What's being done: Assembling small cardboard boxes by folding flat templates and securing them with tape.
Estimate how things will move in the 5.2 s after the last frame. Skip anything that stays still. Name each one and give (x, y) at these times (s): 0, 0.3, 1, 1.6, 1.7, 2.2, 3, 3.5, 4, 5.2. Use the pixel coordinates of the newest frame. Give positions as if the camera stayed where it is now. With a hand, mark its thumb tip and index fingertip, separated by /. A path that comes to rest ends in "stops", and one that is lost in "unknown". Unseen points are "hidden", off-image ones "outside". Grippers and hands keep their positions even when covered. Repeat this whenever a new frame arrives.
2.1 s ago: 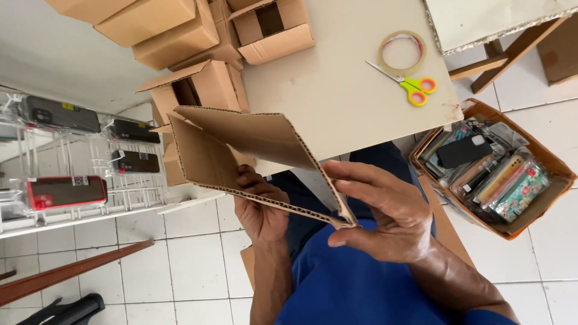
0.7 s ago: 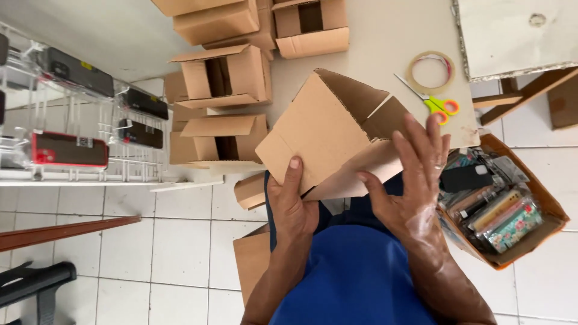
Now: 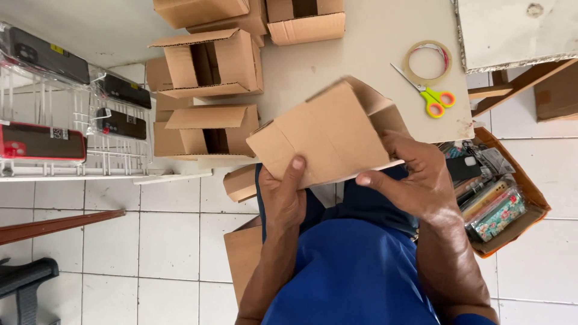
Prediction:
brown cardboard box template: (330, 135) (329, 154) (336, 132) (318, 114) (317, 105) (342, 119) (321, 102) (303, 84) (316, 124) (312, 79)
left hand: (298, 158)/(291, 149) (309, 171)/(303, 157) (302, 137)/(308, 128) (269, 100)/(279, 95) (273, 99)/(280, 97) (297, 110)/(304, 98) (322, 149)/(333, 135) (309, 138)/(325, 135) (318, 97)/(331, 93) (298, 100)/(283, 80)
right hand: (350, 182)/(369, 168) (358, 180)/(361, 163) (366, 161)/(370, 143) (348, 140)/(351, 150) (356, 137)/(352, 143) (379, 121)/(395, 103) (376, 107)/(389, 90) (382, 110)/(382, 115) (378, 131)/(368, 138) (360, 143)/(367, 142)

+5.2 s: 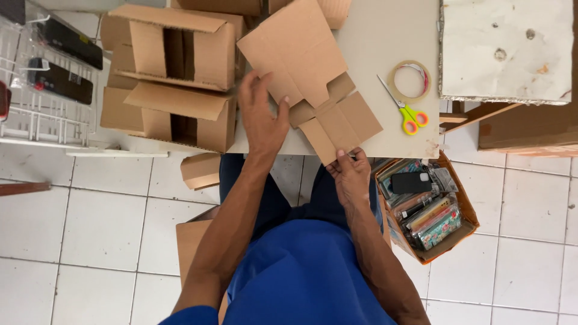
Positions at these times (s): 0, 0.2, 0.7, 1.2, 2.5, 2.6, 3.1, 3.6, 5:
brown cardboard box template: (307, 79) (308, 79) (311, 88) (321, 97) stops
left hand: (286, 97)/(274, 74) (292, 105)/(252, 86) (293, 90)/(288, 88) (310, 110)/(304, 104) (295, 223)/(291, 221) (295, 224)/(291, 219) (311, 244)/(303, 244) (320, 232)/(298, 252) (258, 209)/(246, 203)
right hand: (340, 149)/(345, 149) (337, 149)/(343, 149) (343, 148)/(335, 151) (341, 145)/(324, 157) (326, 212)/(331, 203) (324, 210)/(328, 204) (329, 216)/(331, 210) stops

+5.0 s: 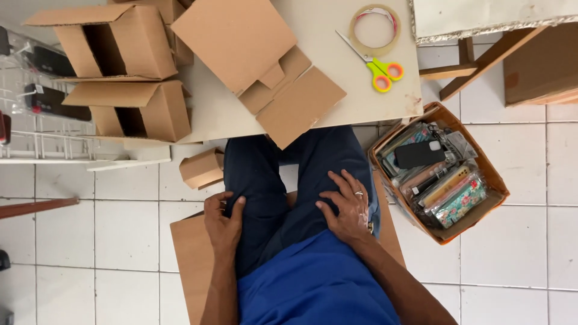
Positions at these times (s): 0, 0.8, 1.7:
left hand: (244, 197)/(232, 193) (208, 220)/(213, 220) (216, 210)/(219, 207)
right hand: (316, 201)/(320, 196) (311, 203)/(315, 198) (392, 71)/(391, 45)

